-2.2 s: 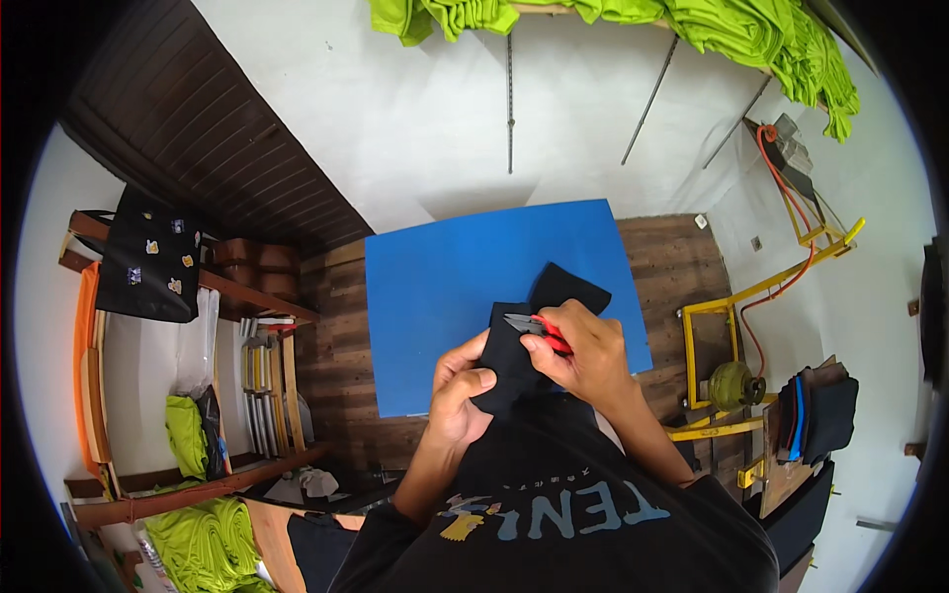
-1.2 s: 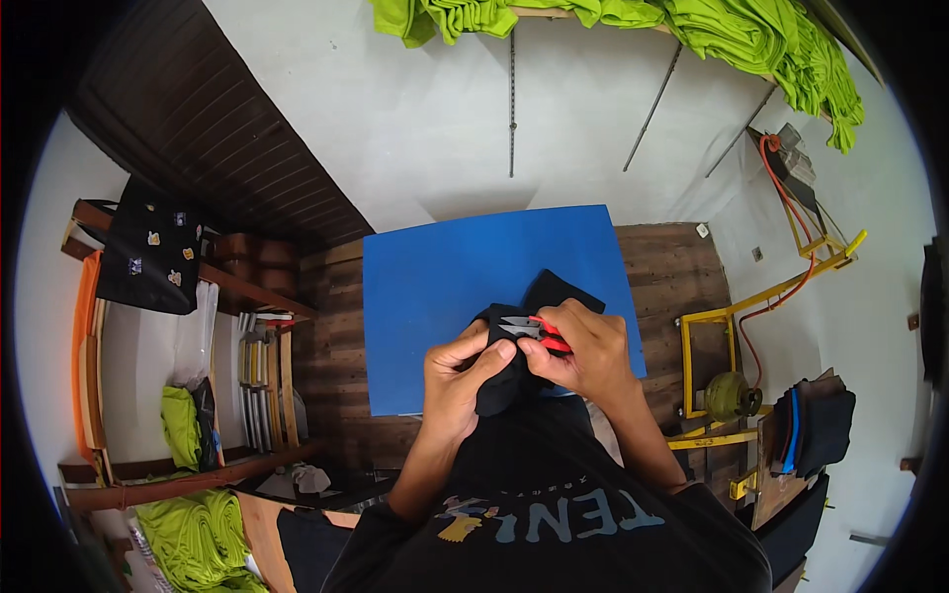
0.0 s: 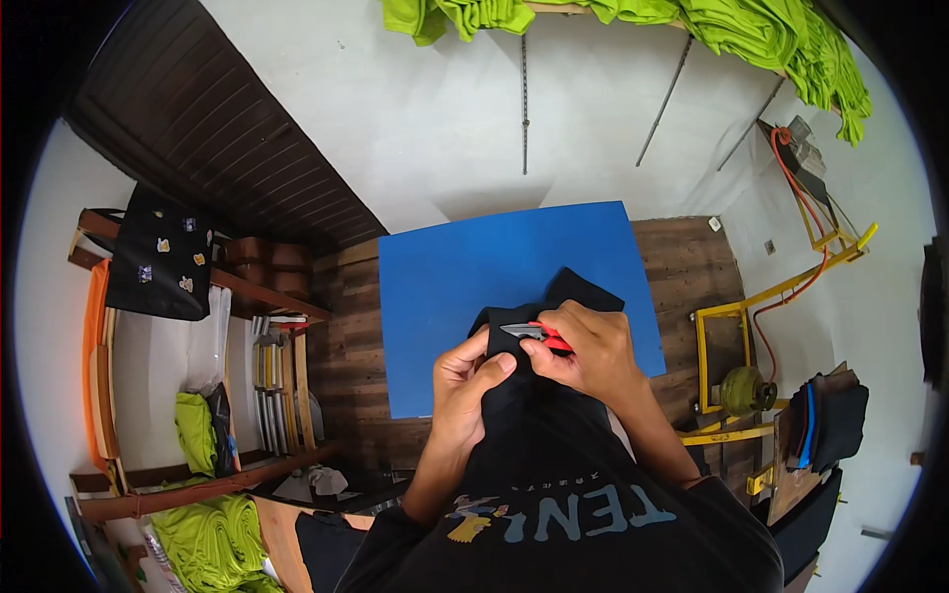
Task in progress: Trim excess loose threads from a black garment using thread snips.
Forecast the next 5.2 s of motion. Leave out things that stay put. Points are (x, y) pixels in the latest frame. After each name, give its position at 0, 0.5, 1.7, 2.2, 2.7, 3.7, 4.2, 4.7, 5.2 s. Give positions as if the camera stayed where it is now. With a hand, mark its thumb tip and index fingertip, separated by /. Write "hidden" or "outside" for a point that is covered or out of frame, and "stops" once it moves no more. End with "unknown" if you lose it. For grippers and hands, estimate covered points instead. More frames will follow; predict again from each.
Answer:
black garment: (531, 350) (523, 344) (527, 345) (527, 344) (525, 346) (520, 343) (515, 336) (502, 320) (488, 310)
red thread snips: (540, 334) (536, 325) (538, 329) (541, 327) (535, 333) (537, 327) (529, 322) (513, 307) (503, 296)
left hand: (513, 359)/(520, 330) (510, 373)/(511, 319) (517, 361)/(517, 324) (520, 372)/(517, 322) (510, 358)/(509, 333) (513, 383)/(513, 323) (506, 343)/(505, 323) (501, 348)/(492, 300) (490, 342)/(483, 297)
right hand: (527, 341)/(548, 324) (524, 334)/(541, 315) (524, 337)/(548, 318) (526, 337)/(551, 317) (521, 342)/(546, 321) (523, 336)/(548, 316) (517, 330)/(541, 312) (502, 316)/(526, 301) (497, 302)/(513, 288)

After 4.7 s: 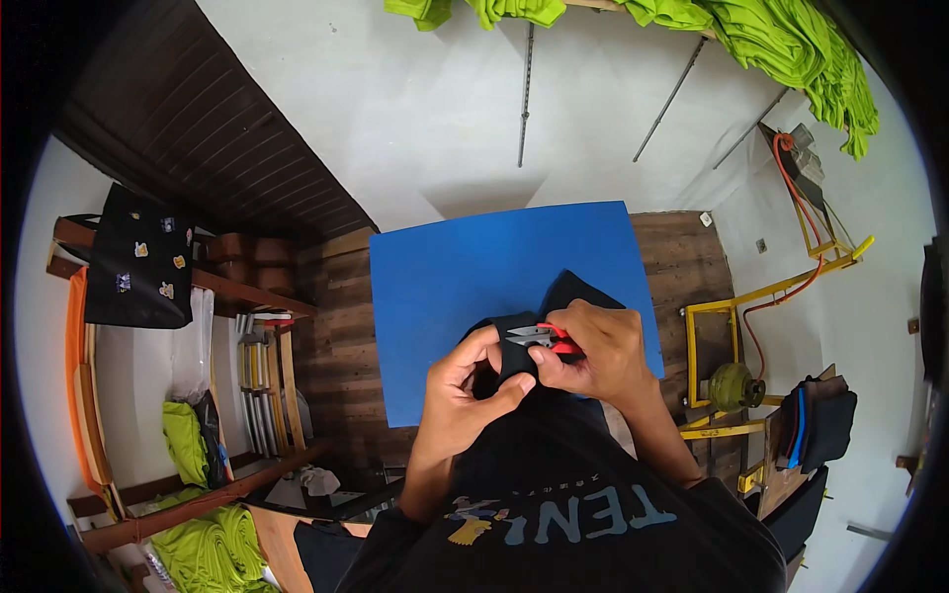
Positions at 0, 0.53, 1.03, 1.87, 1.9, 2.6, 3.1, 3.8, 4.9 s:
black garment: (531, 350) (517, 339) (541, 371) (607, 402) (608, 403) (648, 401) (641, 378) (616, 356) (636, 395)
red thread snips: (544, 337) (532, 323) (562, 346) (608, 385) (610, 386) (655, 393) (645, 360) (633, 314) (694, 336)
left hand: (530, 379)/(520, 327) (521, 375)/(511, 325) (534, 375)/(539, 349) (600, 417)/(594, 389) (603, 422)/(595, 390) (645, 446)/(646, 398) (640, 406)/(641, 365) (630, 414)/(612, 342) (625, 459)/(620, 380)
right hand: (532, 346)/(558, 330) (526, 329)/(543, 315) (551, 352)/(571, 337) (599, 396)/(620, 381) (600, 397)/(621, 383) (646, 398)/(665, 386) (636, 370)/(653, 356) (622, 323)/(634, 319) (673, 353)/(667, 361)

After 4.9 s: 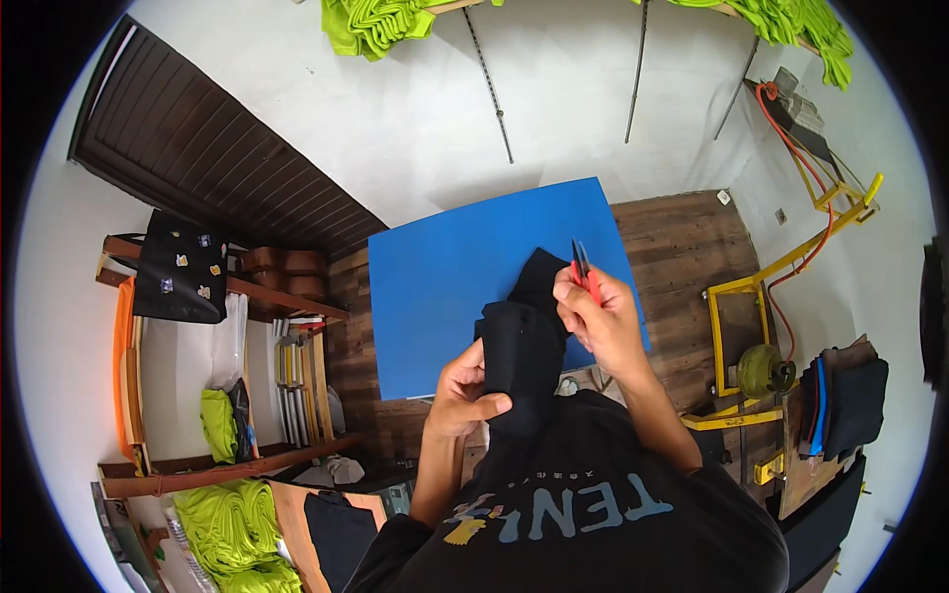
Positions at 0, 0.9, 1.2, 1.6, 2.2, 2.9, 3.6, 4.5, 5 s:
black garment: (525, 338) (527, 349) (528, 343) (522, 336) (509, 319) (508, 346) (496, 355) (497, 337) (499, 312)
red thread snips: (583, 271) (557, 315) (585, 282) (588, 275) (594, 238) (530, 333) (519, 352) (526, 328) (533, 305)
left hand: (514, 406)/(510, 324) (521, 412)/(523, 333) (518, 409)/(519, 329) (519, 401)/(518, 321) (511, 382)/(509, 304) (492, 347)/(495, 338) (498, 401)/(497, 347) (510, 372)/(507, 324) (530, 364)/(519, 308)
right hand: (556, 290)/(553, 300) (535, 333)/(541, 339) (566, 307)/(563, 317) (561, 299)/(566, 308) (565, 259)/(564, 271) (519, 350)/(523, 324) (510, 363)/(524, 346) (517, 336)/(534, 325) (527, 310)/(536, 300)

